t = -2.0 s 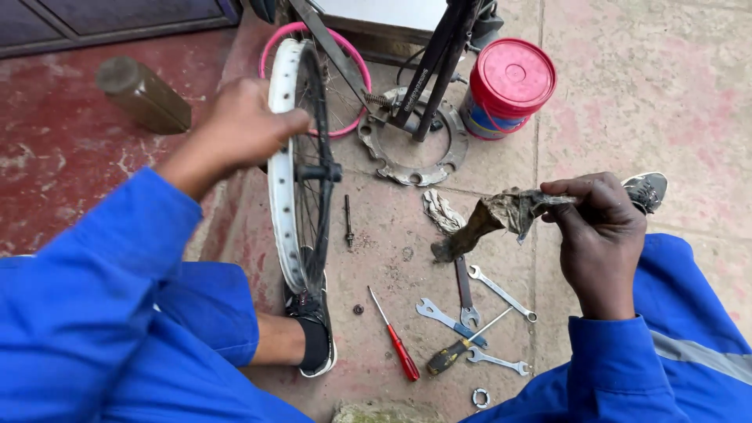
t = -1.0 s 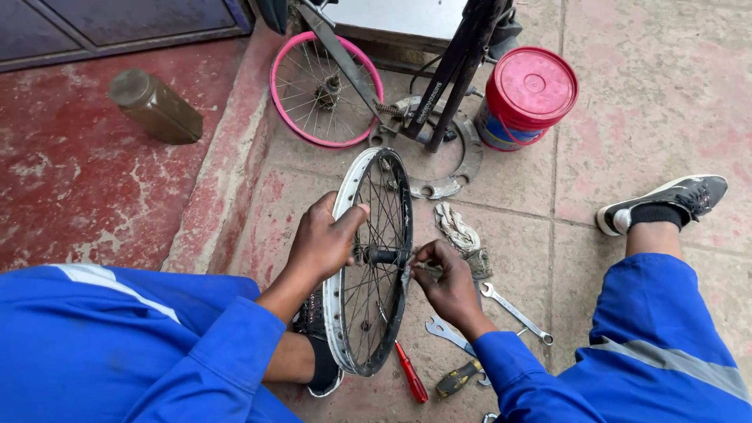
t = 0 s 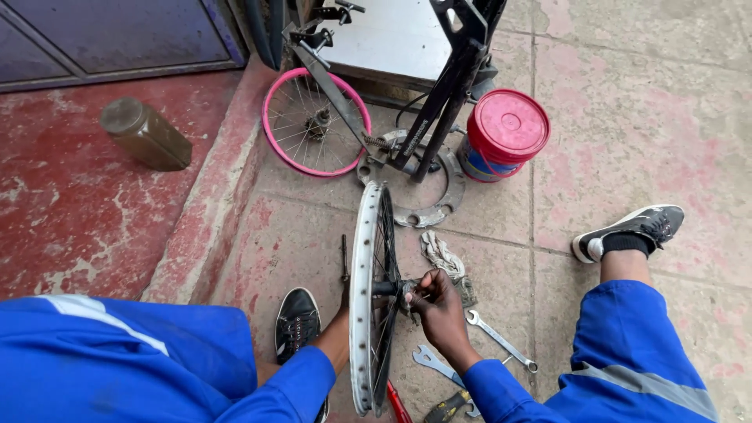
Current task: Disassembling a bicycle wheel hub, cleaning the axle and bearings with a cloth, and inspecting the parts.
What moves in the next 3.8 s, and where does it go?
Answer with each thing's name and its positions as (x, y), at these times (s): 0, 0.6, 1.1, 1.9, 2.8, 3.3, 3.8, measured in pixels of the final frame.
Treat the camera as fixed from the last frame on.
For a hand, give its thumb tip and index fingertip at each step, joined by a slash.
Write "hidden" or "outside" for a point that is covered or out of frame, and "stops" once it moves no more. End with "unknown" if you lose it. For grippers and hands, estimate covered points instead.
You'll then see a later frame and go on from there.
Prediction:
black and white spoked bicycle wheel: (375, 291) (378, 283) (405, 276) (383, 273) (427, 268) (388, 279) (383, 272)
dark greasy rag: (423, 293) (418, 291) (435, 282) (423, 285) (433, 278) (432, 271) (433, 270)
left hand: (366, 253)/(387, 259) (366, 232)/(394, 234) (371, 227)/(400, 218) (367, 229)/(394, 236) (390, 233)/(382, 197) (364, 242)/(350, 230) (362, 236)/(383, 235)
right hand: (410, 297)/(423, 290) (411, 290)/(429, 276) (432, 289)/(449, 274) (431, 286)/(447, 279) (442, 282)/(456, 277) (431, 272)/(452, 274) (432, 270)/(454, 272)

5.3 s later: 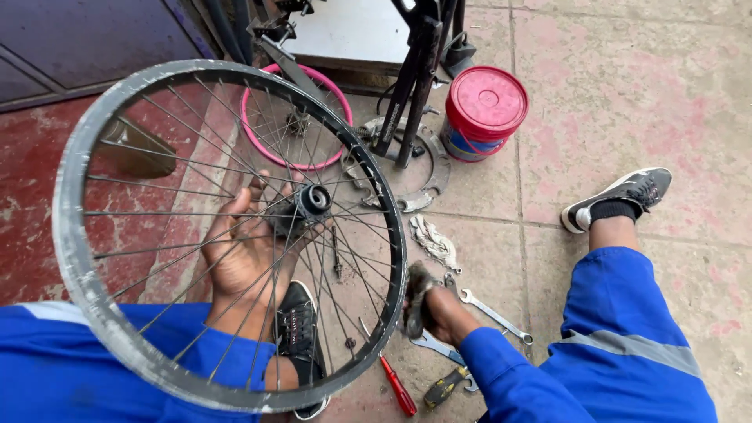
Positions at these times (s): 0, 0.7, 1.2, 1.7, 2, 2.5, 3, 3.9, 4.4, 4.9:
black and white spoked bicycle wheel: (264, 226) (233, 266) (250, 254) (214, 254) (198, 276) (215, 282) (216, 286) (231, 277) (300, 282) (349, 281)
dark greasy rag: (418, 296) (416, 256) (420, 264) (417, 260) (437, 258) (434, 309) (433, 317) (429, 279) (395, 280) (392, 308)
left hand: (237, 195)/(258, 177) (215, 243)/(238, 224) (217, 239)/(239, 210) (171, 242)/(189, 214) (167, 252)/(190, 217) (186, 252)/(208, 221) (188, 254)/(218, 230) (229, 245)/(247, 219) (308, 258)/(328, 228) (331, 262)/(340, 238)
right hand: (420, 277)/(407, 291) (411, 272)/(410, 277) (413, 246)/(431, 241) (430, 228)/(438, 231) (464, 233)/(459, 233) (436, 283)/(439, 283) (449, 276)/(445, 284) (462, 266)/(444, 250) (396, 300)/(385, 292) (397, 289)/(396, 295)

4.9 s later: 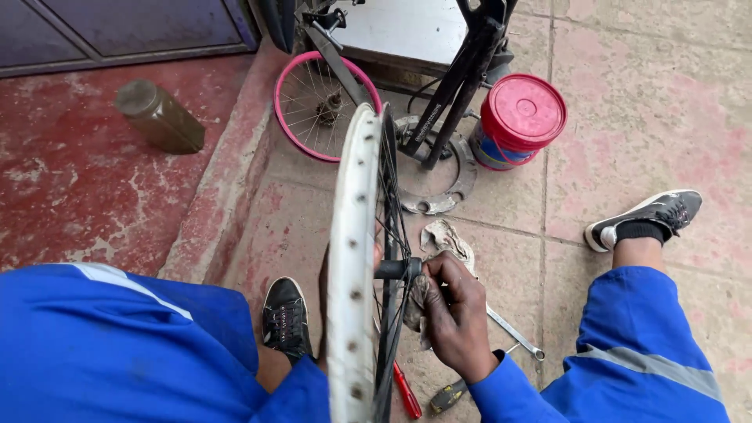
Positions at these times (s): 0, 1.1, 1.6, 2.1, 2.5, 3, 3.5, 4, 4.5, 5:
black and white spoked bicycle wheel: (370, 270) (431, 278) (425, 280) (414, 295) (428, 295) (443, 291) (433, 287) (407, 293) (432, 293) (431, 290)
dark greasy rag: (417, 300) (426, 304) (425, 300) (419, 316) (425, 318) (426, 311) (428, 313) (419, 314) (427, 320) (424, 320)
left hand: (355, 250)/(364, 227) (378, 248)/(416, 234) (382, 245)/(400, 227) (364, 243)/(369, 236) (379, 243)/(341, 216) (410, 264)/(381, 205) (392, 257)/(406, 213) (365, 237)/(373, 257) (393, 249)/(357, 207) (385, 249)/(405, 203)
right hand: (423, 281)/(421, 287) (434, 273)/(421, 274) (442, 287)/(445, 271) (430, 287)/(420, 287) (432, 281)/(432, 295) (445, 273)/(430, 277) (444, 280)/(434, 276) (438, 294)/(430, 282) (438, 281)/(441, 293) (438, 285)/(425, 287)

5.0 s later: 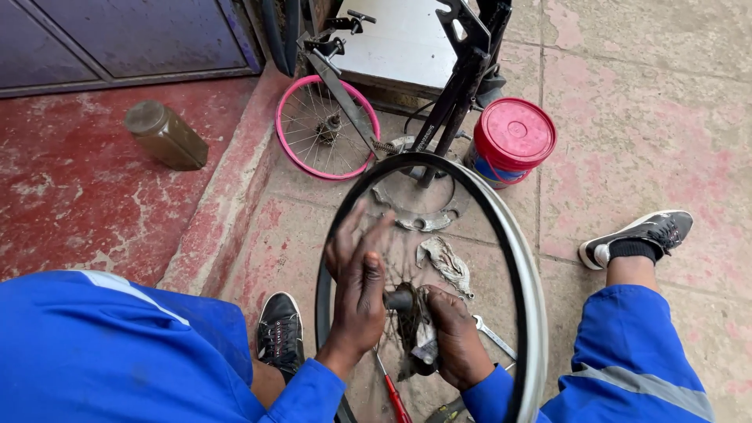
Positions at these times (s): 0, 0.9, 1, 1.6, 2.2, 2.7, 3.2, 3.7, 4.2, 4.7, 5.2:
black and white spoked bicycle wheel: (423, 300) (401, 303) (388, 302) (342, 285) (342, 283) (336, 282) (345, 287) (344, 291) (366, 299) (375, 296) (347, 293)
dark greasy rag: (418, 331) (412, 331) (415, 334) (471, 299) (517, 287) (485, 307) (426, 292) (425, 305) (419, 313) (415, 318) (413, 300)
left hand: (375, 258)/(396, 215) (369, 243)/(344, 243) (363, 247)/(375, 288) (343, 250)/(363, 232) (333, 241)/(359, 231) (331, 242)/(352, 238) (349, 248)/(364, 248) (346, 249)/(353, 253) (355, 254)/(359, 268) (358, 254)/(363, 275) (354, 257)/(349, 265)
right hand: (432, 296)/(419, 298) (420, 297)/(412, 301) (418, 298)/(405, 304) (505, 287)/(485, 263) (532, 340)/(535, 290) (494, 292)/(489, 289) (438, 316)/(429, 303) (430, 311)/(435, 291) (420, 311)/(428, 295) (415, 319)/(409, 294) (418, 314)/(418, 296)

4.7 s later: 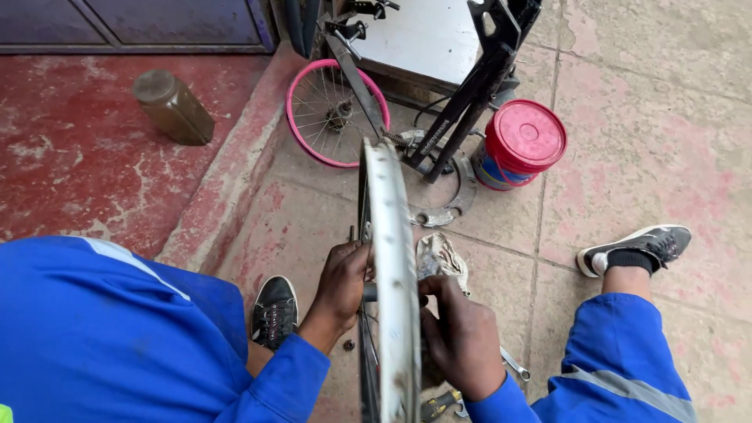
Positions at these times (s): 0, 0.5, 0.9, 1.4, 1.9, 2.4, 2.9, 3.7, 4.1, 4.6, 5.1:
black and white spoked bicycle wheel: (388, 291) (358, 286) (356, 294) (354, 291) (356, 293) (366, 297) (398, 293) (401, 290) (438, 294) (435, 296) (448, 293)
dark greasy rag: (428, 317) (425, 299) (431, 314) (468, 311) (437, 303) (426, 309) (427, 313) (424, 317) (437, 318) stops
left hand: (374, 248)/(377, 270) (367, 251)/(362, 259) (378, 257)/(374, 261) (375, 245)/(355, 260) (383, 253)/(367, 263) (378, 248)/(371, 259) (373, 239)/(396, 253) (381, 241)/(406, 253) (401, 241)/(390, 198) (416, 255)/(405, 225) (404, 250)/(402, 202)
right hand: (427, 318)/(423, 293) (429, 313)/(431, 295) (437, 308)/(457, 303) (480, 308)/(481, 276) (437, 303)/(436, 306) (430, 308)/(425, 309) (430, 300)/(422, 308) (432, 302)/(430, 311) (445, 295)/(433, 287) (444, 296)/(440, 302) (460, 295)/(455, 282)

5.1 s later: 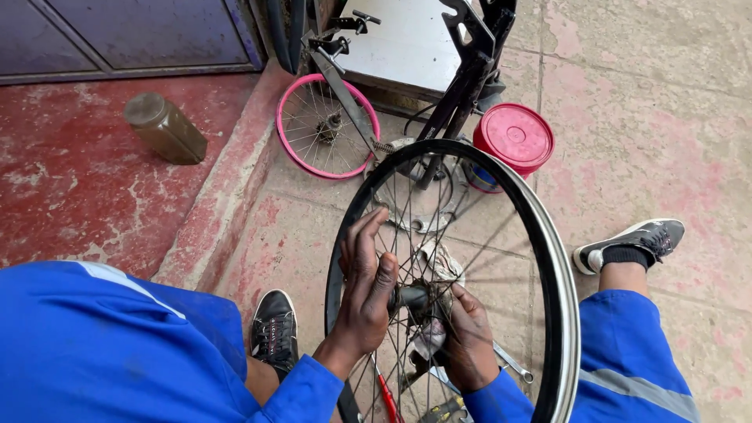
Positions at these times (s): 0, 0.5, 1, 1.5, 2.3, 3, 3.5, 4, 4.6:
black and white spoked bicycle wheel: (437, 298) (478, 298) (434, 303) (479, 292) (485, 277) (417, 268) (337, 240) (361, 249) (371, 257)
dark greasy rag: (432, 327) (446, 328) (431, 330) (449, 314) (455, 312) (435, 306) (534, 282) (556, 286) (482, 300)
left hand: (386, 258)/(385, 211) (415, 258)/(402, 194) (417, 284)/(430, 235) (251, 198)/(275, 203) (414, 266)/(435, 241) (375, 285)/(383, 255) (334, 247)/(373, 208) (353, 245)/(392, 218) (376, 259)/(401, 230)
right hand: (451, 300)/(446, 287) (477, 294)/(451, 283) (428, 315)/(420, 286) (481, 288)/(467, 274) (484, 307)/(476, 294) (453, 295)/(446, 283) (565, 261)/(539, 251) (587, 292)/(574, 252) (494, 320)/(497, 280)

